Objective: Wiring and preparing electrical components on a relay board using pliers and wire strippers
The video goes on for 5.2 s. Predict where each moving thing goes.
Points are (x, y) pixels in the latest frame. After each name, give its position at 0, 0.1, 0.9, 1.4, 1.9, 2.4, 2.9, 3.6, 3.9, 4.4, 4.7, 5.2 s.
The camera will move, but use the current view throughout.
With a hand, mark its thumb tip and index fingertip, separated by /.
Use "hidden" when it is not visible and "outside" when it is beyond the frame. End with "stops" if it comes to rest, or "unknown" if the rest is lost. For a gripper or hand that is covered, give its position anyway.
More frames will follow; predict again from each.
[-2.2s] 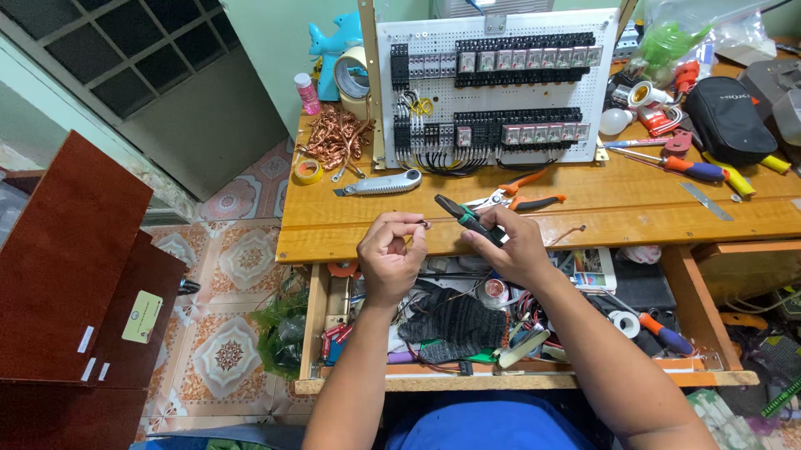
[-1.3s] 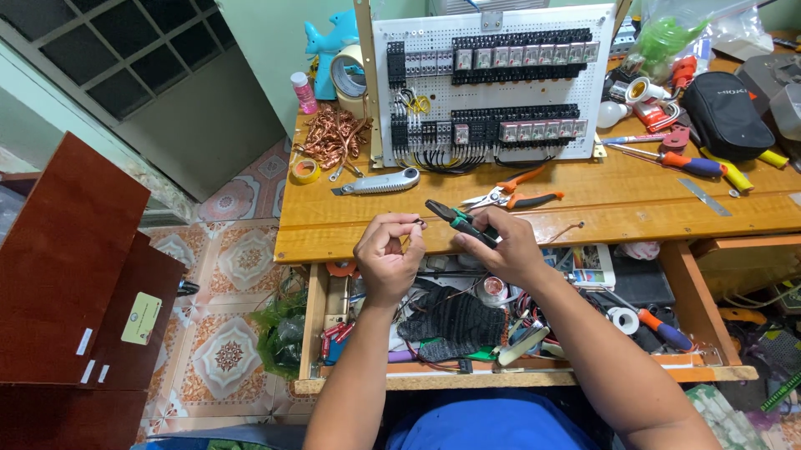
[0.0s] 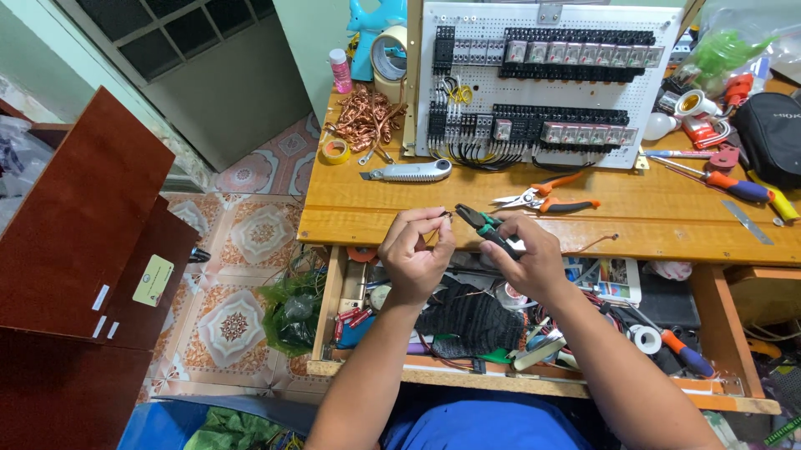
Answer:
green and black pliers: (487, 228) (488, 225) (491, 224) (488, 225) (484, 231) (480, 239) (489, 222) (503, 222) (508, 222) (522, 218) (514, 232) (511, 229)
short black-insulated copper wire: (444, 215) (445, 214) (449, 213) (447, 215) (441, 212) (448, 206) (444, 219) (452, 236) (460, 235) (454, 225) (455, 223) (461, 233)
left hand: (445, 219)/(444, 221) (448, 217)/(445, 218) (452, 219)/(451, 217) (446, 220)/(448, 224) (440, 217)/(443, 219) (442, 213)/(448, 209) (446, 225)/(449, 219) (454, 238)/(463, 233) (458, 240)/(466, 238) (455, 236)/(461, 233) (454, 230)/(460, 227) (459, 237)/(461, 236)
right hand: (486, 242)/(502, 240) (485, 240)/(501, 242) (483, 242)/(501, 238) (484, 238)/(502, 236) (486, 245)/(501, 242) (486, 250)/(495, 260) (486, 238)/(507, 230) (517, 233)/(529, 222) (517, 235)/(527, 221) (515, 237)/(531, 237) (513, 249)/(532, 246) (513, 243)/(533, 232)

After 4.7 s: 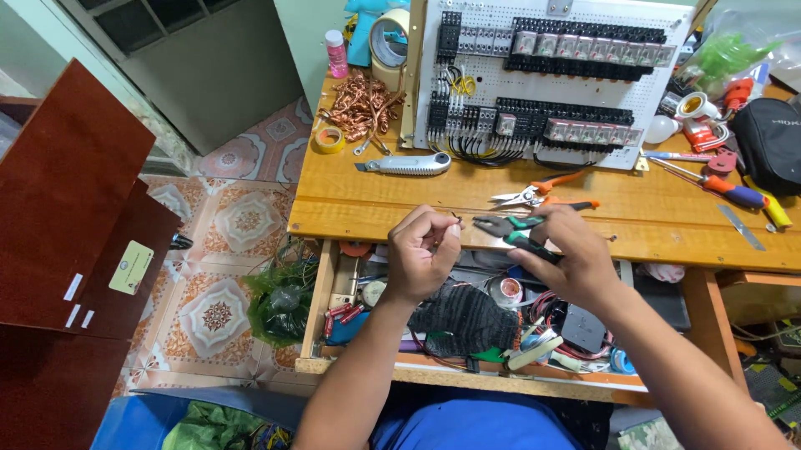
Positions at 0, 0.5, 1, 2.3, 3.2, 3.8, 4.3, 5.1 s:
green and black pliers: (516, 231) (515, 228) (502, 240) (504, 231) (518, 166) (309, 175) (321, 182) (452, 209)
short black-insulated copper wire: (457, 220) (462, 231) (461, 226) (451, 232) (440, 229) (305, 235) (273, 234) (442, 221)
left hand: (456, 228)/(461, 225) (460, 236)/(462, 234) (457, 232)/(461, 232) (450, 241)/(454, 240) (439, 245)/(447, 242) (283, 242)/(296, 254) (249, 241)/(263, 249) (445, 226)/(443, 239)
right hand: (514, 249)/(533, 246) (516, 243)/(537, 233) (500, 258)/(516, 257) (506, 249)/(529, 237) (517, 175)/(516, 199) (311, 192)/(333, 179) (334, 197)/(333, 175) (458, 227)/(470, 215)

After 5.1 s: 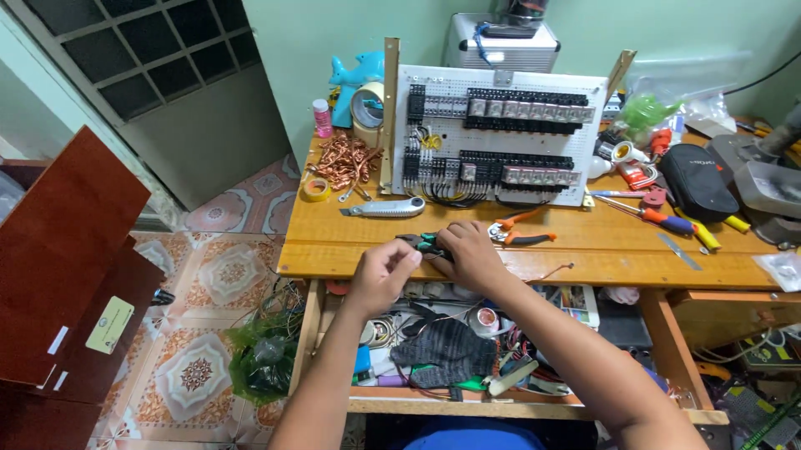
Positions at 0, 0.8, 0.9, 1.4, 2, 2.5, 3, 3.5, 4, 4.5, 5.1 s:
green and black pliers: (427, 244) (433, 234) (433, 234) (433, 234) (433, 234) (433, 234) (435, 241) (473, 205) (470, 231) (458, 243) (464, 230)
short black-insulated copper wire: (417, 251) (446, 252) (448, 254) (449, 256) (446, 256) (445, 253) (409, 246) (386, 220) (410, 226) (425, 230) (419, 255)
left hand: (420, 256)/(419, 267) (446, 253)/(443, 258) (448, 254)/(445, 252) (448, 258)/(447, 259) (451, 258)/(452, 255) (444, 250)/(447, 250) (420, 236)/(427, 243) (382, 222)/(393, 227) (404, 233)/(408, 235) (419, 238)/(424, 242) (433, 237)/(404, 271)
right hand: (434, 260)/(444, 248) (447, 260)/(451, 256) (449, 260)/(454, 259) (456, 267)/(457, 268) (447, 257)/(446, 260) (457, 251)/(452, 244) (449, 270)/(457, 228) (492, 226)/(481, 222) (473, 251)/(480, 255) (463, 260)/(481, 259) (466, 242)/(463, 266)

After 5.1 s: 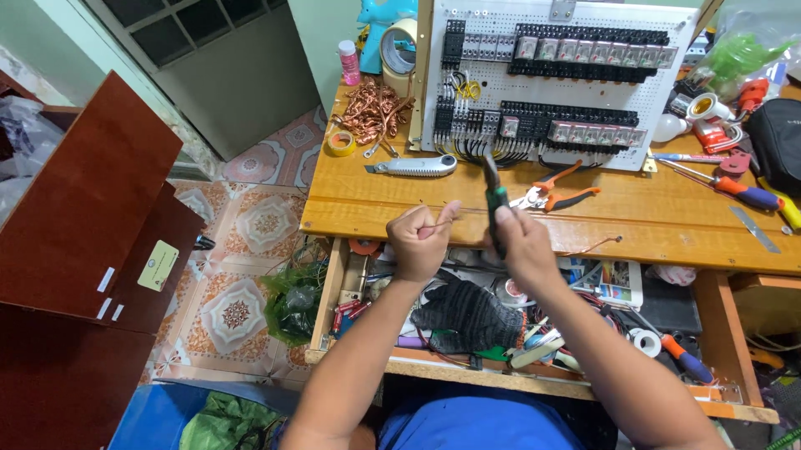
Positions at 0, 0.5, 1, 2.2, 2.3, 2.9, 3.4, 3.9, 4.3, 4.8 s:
green and black pliers: (496, 198) (481, 219) (477, 222) (507, 147) (500, 155) (459, 203) (462, 206) (475, 204) (473, 189) (441, 203)
short black-insulated copper wire: (443, 224) (429, 199) (441, 203) hidden hidden (401, 183) (411, 181) (416, 187) (388, 177) (393, 177)
left hand: (460, 205)/(426, 241) (452, 206)/(413, 231) (465, 217)/(423, 235) (428, 192)/(391, 222) (399, 177)/(378, 200) (415, 188)/(415, 183) (425, 190)/(427, 186) (423, 193)/(424, 195) (389, 180)/(395, 183) (399, 181)/(401, 183)
right hand: (497, 212)/(491, 238) (482, 235)/(489, 249) (478, 239)/(493, 254) (505, 159)/(503, 191) (496, 169)/(494, 202) (450, 222)/(468, 235) (458, 225)/(471, 240) (466, 221)/(471, 229) (458, 210)/(479, 215) (417, 197)/(417, 174)

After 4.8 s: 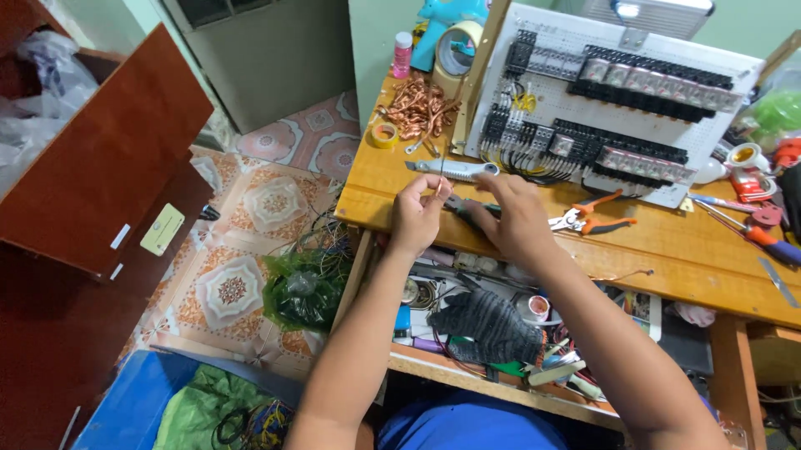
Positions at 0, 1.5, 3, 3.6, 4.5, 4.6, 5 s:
short black-insulated copper wire: (441, 179) (464, 192) (423, 180) (424, 167) (423, 165) (429, 161) (434, 173)
left hand: (446, 183)/(448, 186) (470, 201)/(468, 208) (430, 178)/(433, 180) (426, 167)/(431, 169) (432, 169)/(436, 174) (436, 173)/(439, 186) (447, 177)/(448, 180)
right hand: (466, 202)/(471, 180) (480, 220)/(480, 208) (331, 137)/(335, 137) (325, 92)/(325, 89) (440, 172)/(435, 164) (442, 172)/(440, 168) (455, 196)/(452, 191)

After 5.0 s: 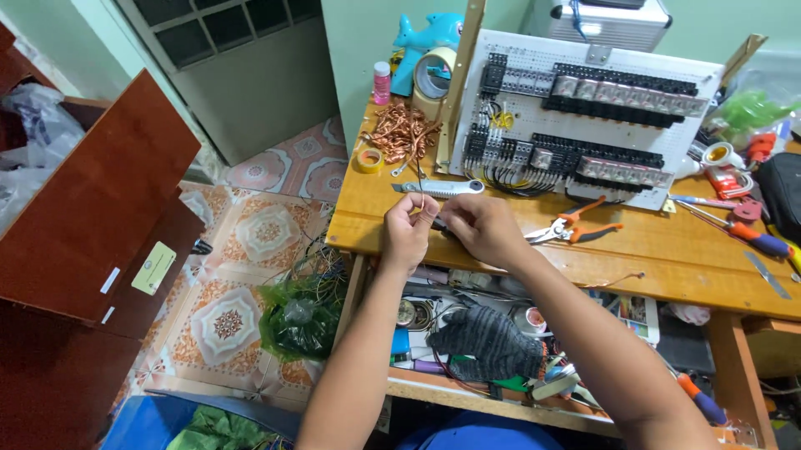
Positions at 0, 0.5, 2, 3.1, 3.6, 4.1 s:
short black-insulated copper wire: (422, 196) (464, 223) (460, 238) (424, 209) (420, 199) (427, 198)
left hand: (435, 199)/(436, 201) (464, 217)/(461, 220) (462, 226)/(460, 216) (439, 210)/(433, 199) (430, 201)/(426, 195) (432, 197)/(438, 197)
right hand: (444, 217)/(441, 213) (469, 224)/(466, 226) (462, 259)/(466, 262) (504, 231)/(498, 234) (578, 256)/(584, 225) (573, 256)/(570, 220)

